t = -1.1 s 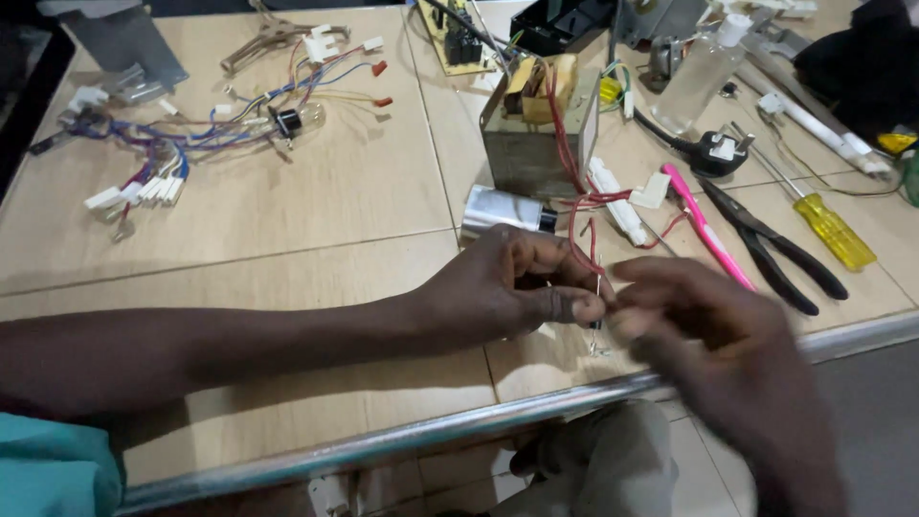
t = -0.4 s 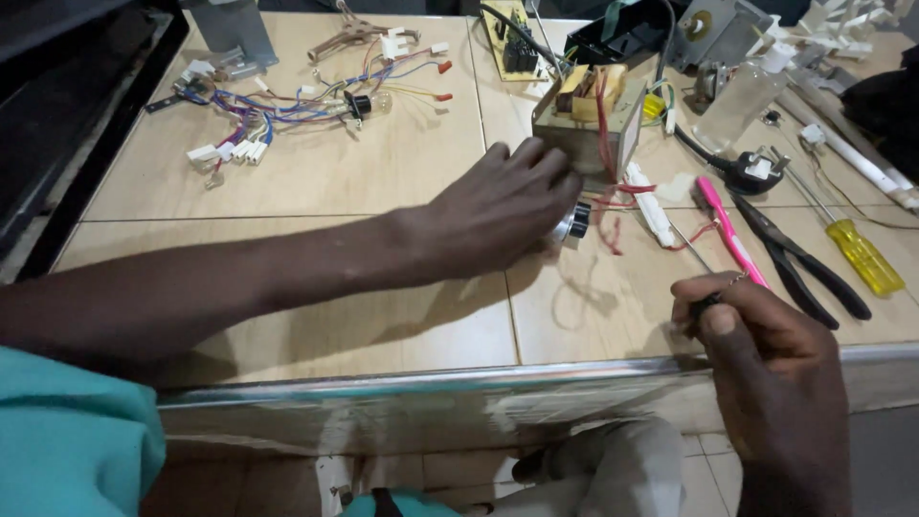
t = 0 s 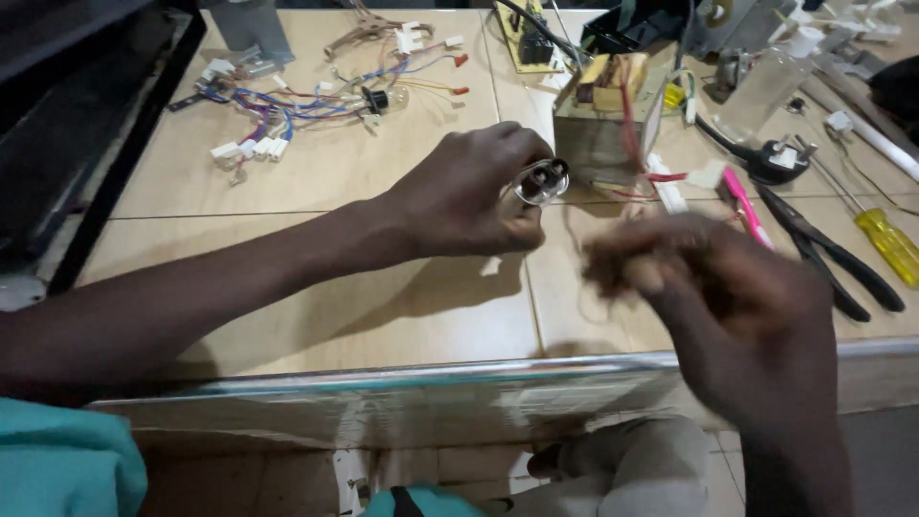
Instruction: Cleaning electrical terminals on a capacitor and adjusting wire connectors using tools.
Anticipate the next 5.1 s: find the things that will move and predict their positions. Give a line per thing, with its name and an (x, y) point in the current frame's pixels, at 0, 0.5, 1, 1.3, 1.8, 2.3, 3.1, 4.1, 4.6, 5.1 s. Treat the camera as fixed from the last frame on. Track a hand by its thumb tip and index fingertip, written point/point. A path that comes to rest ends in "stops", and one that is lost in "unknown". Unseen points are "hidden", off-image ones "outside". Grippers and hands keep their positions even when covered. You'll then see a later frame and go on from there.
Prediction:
silver cylindrical capacitor: (536, 187) (456, 136) (452, 148) stops
black diode with wire leads: (610, 269) (465, 41) (480, 111) (484, 114) (481, 123) (483, 124) (510, 147) (512, 131) (500, 122) (488, 129)
left hand: (527, 228)/(544, 177) (474, 167)/(455, 127) (470, 176)/(465, 132) (468, 180)/(466, 137) (462, 179)/(462, 141) (454, 175)/(455, 111) (460, 175)/(456, 105) (465, 179)/(447, 134) (467, 178)/(444, 127) (469, 182)/(451, 136)
right hand: (634, 253)/(611, 244) (454, 43)/(444, 42) (487, 104)/(477, 96) (495, 118)/(482, 102) (496, 133)/(479, 114) (502, 139)/(481, 119) (509, 161)/(506, 137) (516, 140)/(511, 111) (507, 105)/(503, 113) (487, 108)/(502, 151)

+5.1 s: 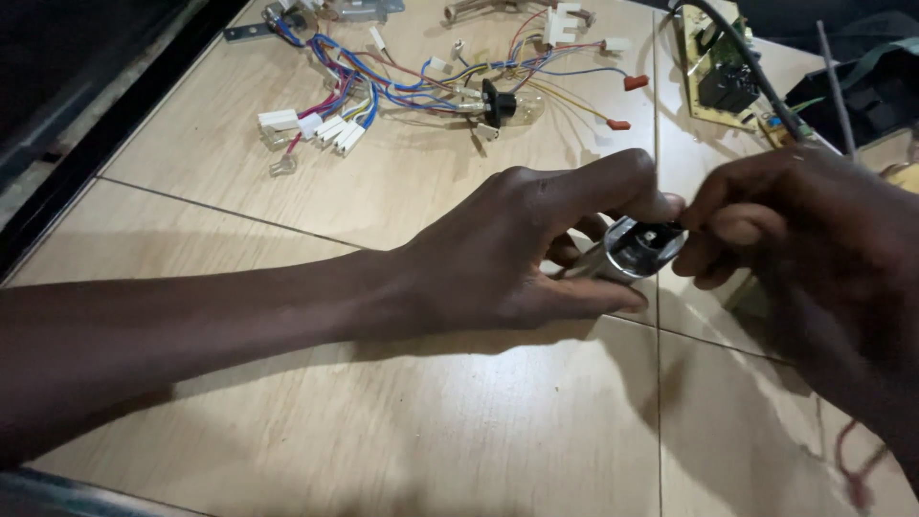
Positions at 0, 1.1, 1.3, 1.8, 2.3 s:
silver cylindrical capacitor: (632, 250) (643, 245) (636, 238) (650, 243) (641, 258)
black diode with wire leads: (696, 227) (718, 223) (710, 220) (684, 214) (689, 208)
left hand: (643, 312)/(642, 230) (657, 339)/(667, 201) (628, 293)/(652, 190) (615, 269)/(710, 185) (677, 242)/(685, 215)
right hand: (728, 205)/(695, 259) (741, 198)/(700, 239) (719, 203)/(713, 224) (786, 203)/(767, 168) (790, 200)/(749, 183)

